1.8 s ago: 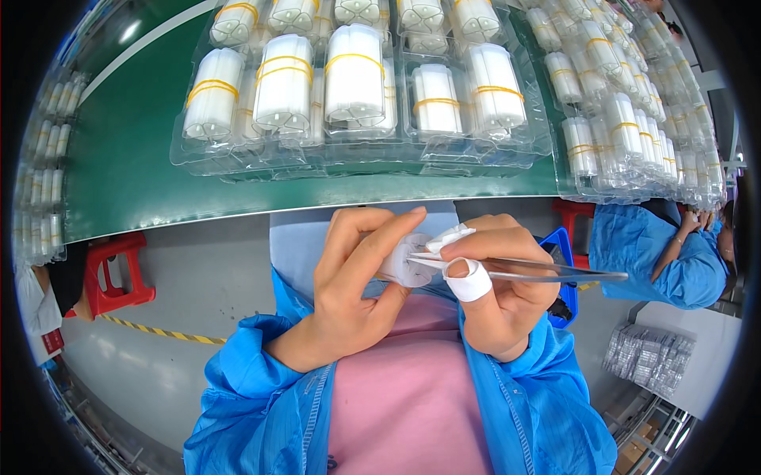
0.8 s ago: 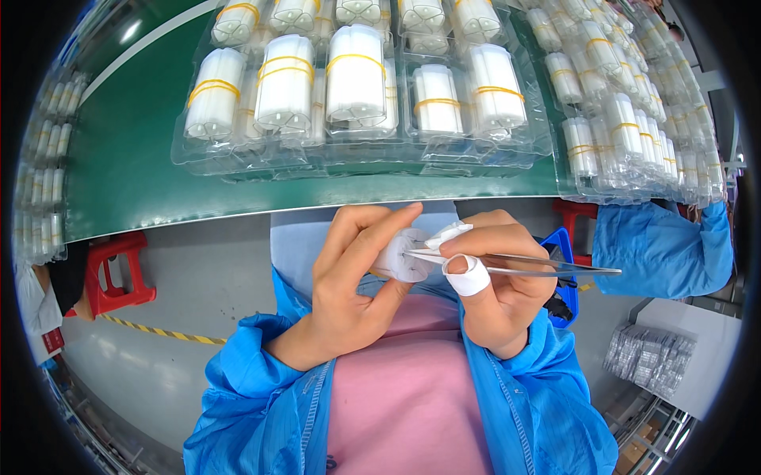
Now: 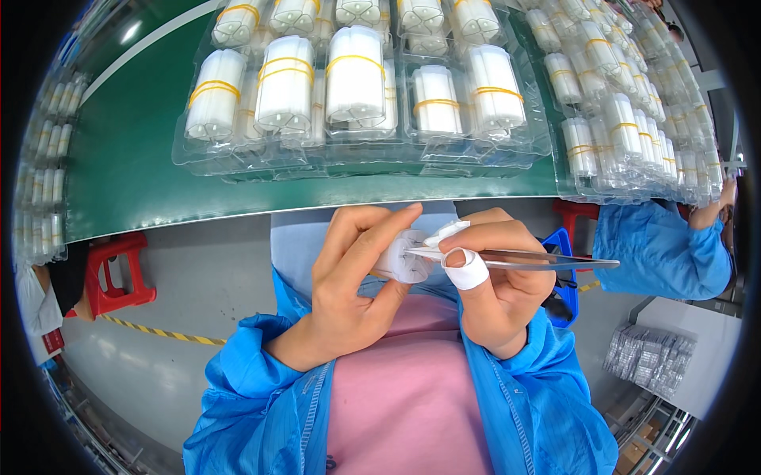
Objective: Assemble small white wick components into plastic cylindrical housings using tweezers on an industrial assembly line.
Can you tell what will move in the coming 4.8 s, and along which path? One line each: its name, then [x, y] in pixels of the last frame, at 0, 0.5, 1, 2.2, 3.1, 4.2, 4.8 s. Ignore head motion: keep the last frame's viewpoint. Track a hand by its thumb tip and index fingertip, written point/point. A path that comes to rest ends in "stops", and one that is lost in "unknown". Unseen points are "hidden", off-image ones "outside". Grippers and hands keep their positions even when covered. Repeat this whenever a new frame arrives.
metal tweezers with white tips: [512, 259] [508, 276] [518, 254] [520, 266] [519, 264] [524, 267] [520, 258]
left hand: [404, 270]/[416, 209] [396, 272]/[412, 217] [407, 272]/[414, 217] [413, 277]/[418, 219] [413, 274]/[414, 217] [416, 281]/[422, 223] [385, 268]/[419, 224]
right hand: [442, 255]/[450, 240] [424, 264]/[432, 249] [443, 262]/[448, 239] [447, 259]/[449, 240] [445, 256]/[447, 239] [442, 266]/[450, 244] [438, 258]/[436, 241]

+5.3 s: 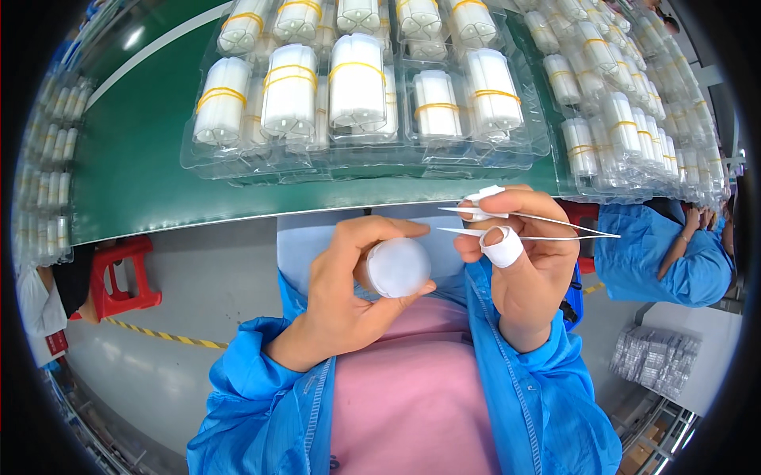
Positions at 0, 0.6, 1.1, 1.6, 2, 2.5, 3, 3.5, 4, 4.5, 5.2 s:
white plastic housing bundle with yellow rubber band: [395, 267] [411, 256] [411, 258] [410, 258] [411, 258] [410, 254] [411, 256] [415, 258] stops
metal tweezers with white tips: [528, 227] [522, 272] [517, 260] [516, 262] [517, 264] [509, 290] [524, 268] [521, 277] [536, 264] [533, 271] [527, 274]
left hand: [422, 286]/[406, 216] [412, 271]/[415, 210] [404, 269]/[420, 214] [407, 270]/[421, 214] [404, 273]/[419, 215] [394, 264]/[419, 214] [420, 277]/[424, 216] [413, 274]/[428, 217] [400, 277]/[434, 221] [423, 288]/[432, 222] [417, 285]/[432, 221]
right hand: [487, 236]/[486, 201] [446, 272]/[457, 245] [451, 268]/[458, 243] [445, 268]/[453, 245] [443, 268]/[450, 248] [432, 266]/[434, 249] [447, 272]/[455, 248] [438, 278]/[444, 257] [456, 270]/[468, 246] [453, 276]/[467, 251] [440, 279]/[450, 256]

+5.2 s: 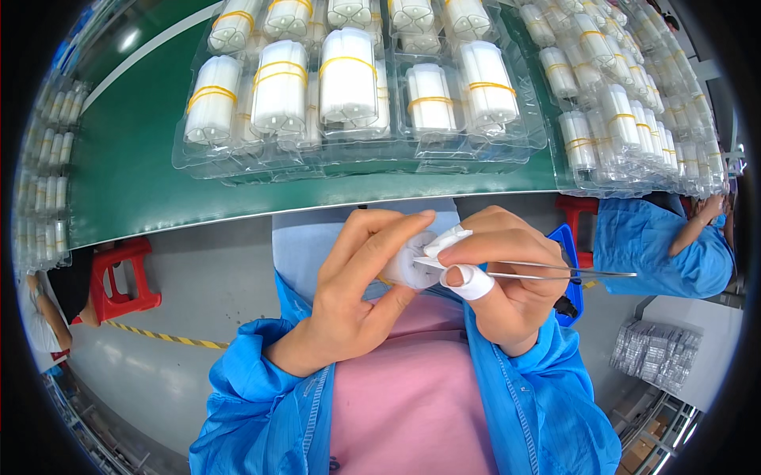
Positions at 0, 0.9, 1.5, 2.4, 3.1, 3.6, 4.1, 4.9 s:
white plastic housing bundle with yellow rubber band: [413, 260] [414, 263] [413, 263] [411, 261] [410, 261] [411, 261] [396, 273] [417, 259]
metal tweezers with white tips: [524, 271] [529, 269] [527, 272] [525, 266] [521, 270] [537, 241] [518, 253] [525, 274]
left hand: [413, 283]/[427, 218] [416, 287]/[423, 219] [421, 286]/[423, 218] [419, 284]/[420, 218] [412, 282]/[423, 220] [424, 289]/[429, 227] [433, 310]/[418, 232] [413, 283]/[424, 215]
right hand: [436, 276]/[445, 253] [445, 268]/[454, 248] [448, 265]/[456, 247] [447, 262]/[456, 242] [441, 260]/[444, 243] [468, 250]/[470, 232] [445, 261]/[451, 239] [442, 278]/[452, 254]

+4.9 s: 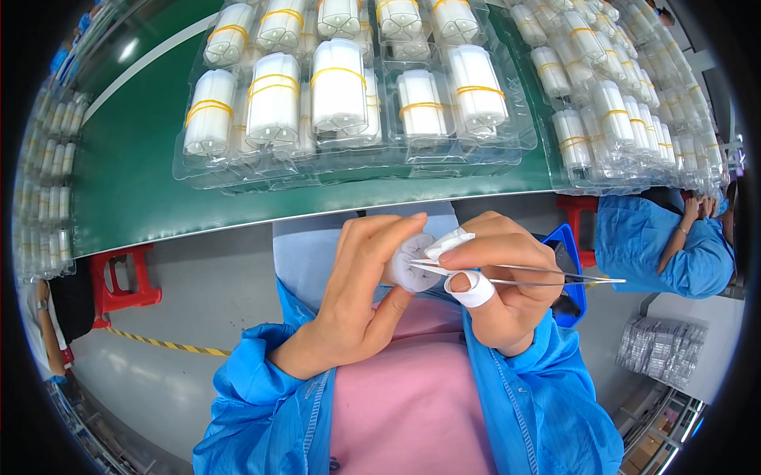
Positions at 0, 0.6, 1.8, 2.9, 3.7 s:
right hand: [435, 280]/[443, 256] [436, 281]/[446, 260] [429, 274]/[431, 256] [444, 263]/[448, 244] [444, 260]/[448, 240]

